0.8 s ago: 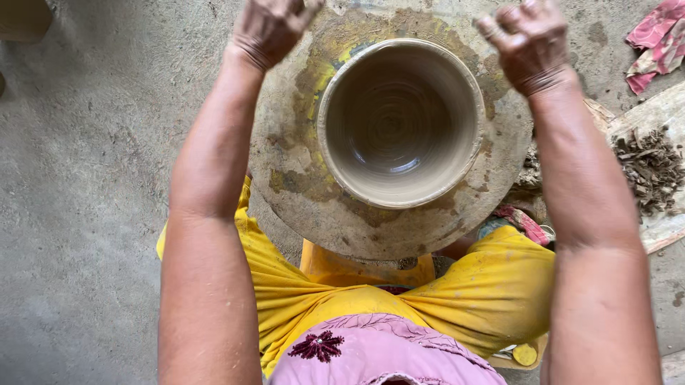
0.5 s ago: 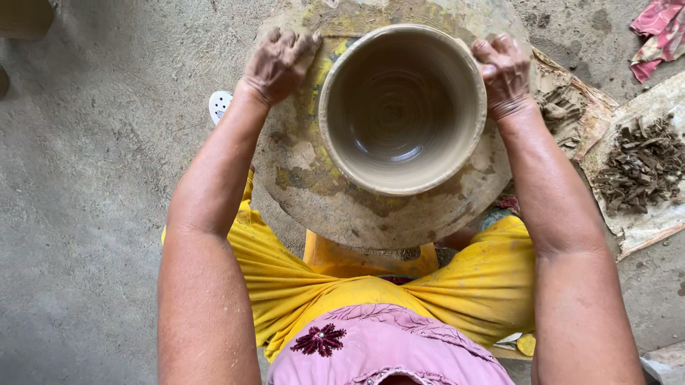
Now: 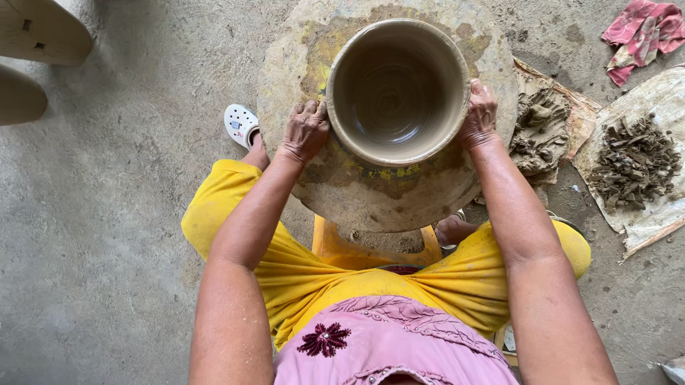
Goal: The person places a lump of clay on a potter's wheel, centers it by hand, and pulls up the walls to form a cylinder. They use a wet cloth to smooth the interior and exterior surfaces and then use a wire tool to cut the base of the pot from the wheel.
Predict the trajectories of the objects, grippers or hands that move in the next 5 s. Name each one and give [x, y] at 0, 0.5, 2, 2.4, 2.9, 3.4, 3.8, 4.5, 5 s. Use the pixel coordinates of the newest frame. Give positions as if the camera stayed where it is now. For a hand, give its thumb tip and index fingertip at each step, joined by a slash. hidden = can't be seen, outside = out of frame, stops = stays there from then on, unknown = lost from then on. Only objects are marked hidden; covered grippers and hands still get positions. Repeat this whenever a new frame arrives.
thin cutting wire: hidden hidden [369, 214] [377, 224] [393, 224] [374, 235] hidden hidden hidden
left hand: [325, 118]/[329, 105] [340, 142]/[343, 132] [347, 232]/[354, 221] [346, 245]/[354, 227] [356, 261]/[341, 246] [362, 262]/[357, 245] [346, 249]/[340, 247] [327, 175]/[293, 122] [380, 158]/[322, 117]
right hand: [447, 89]/[455, 95] [443, 92]/[449, 99] [405, 239]/[393, 226] [410, 240]/[400, 221] [441, 229]/[433, 209] [386, 248]/[376, 228] [417, 234]/[407, 218] [470, 181]/[481, 148] [437, 147]/[436, 101]

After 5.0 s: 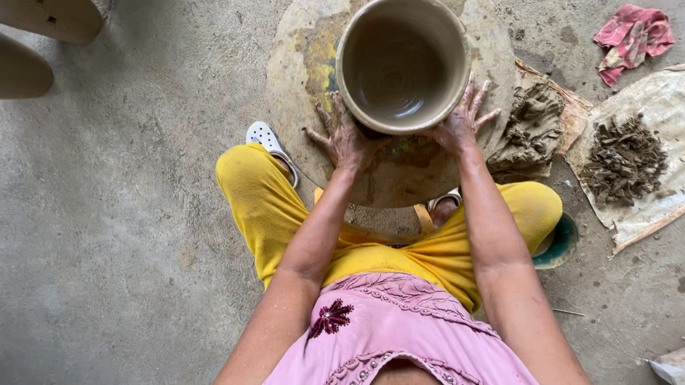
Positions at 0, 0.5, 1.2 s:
left hand: [396, 137]/[340, 94] [379, 137]/[337, 104] [357, 135]/[340, 116]
right hand: [456, 122]/[454, 80] [408, 129]/[451, 84] [412, 126]/[456, 86]

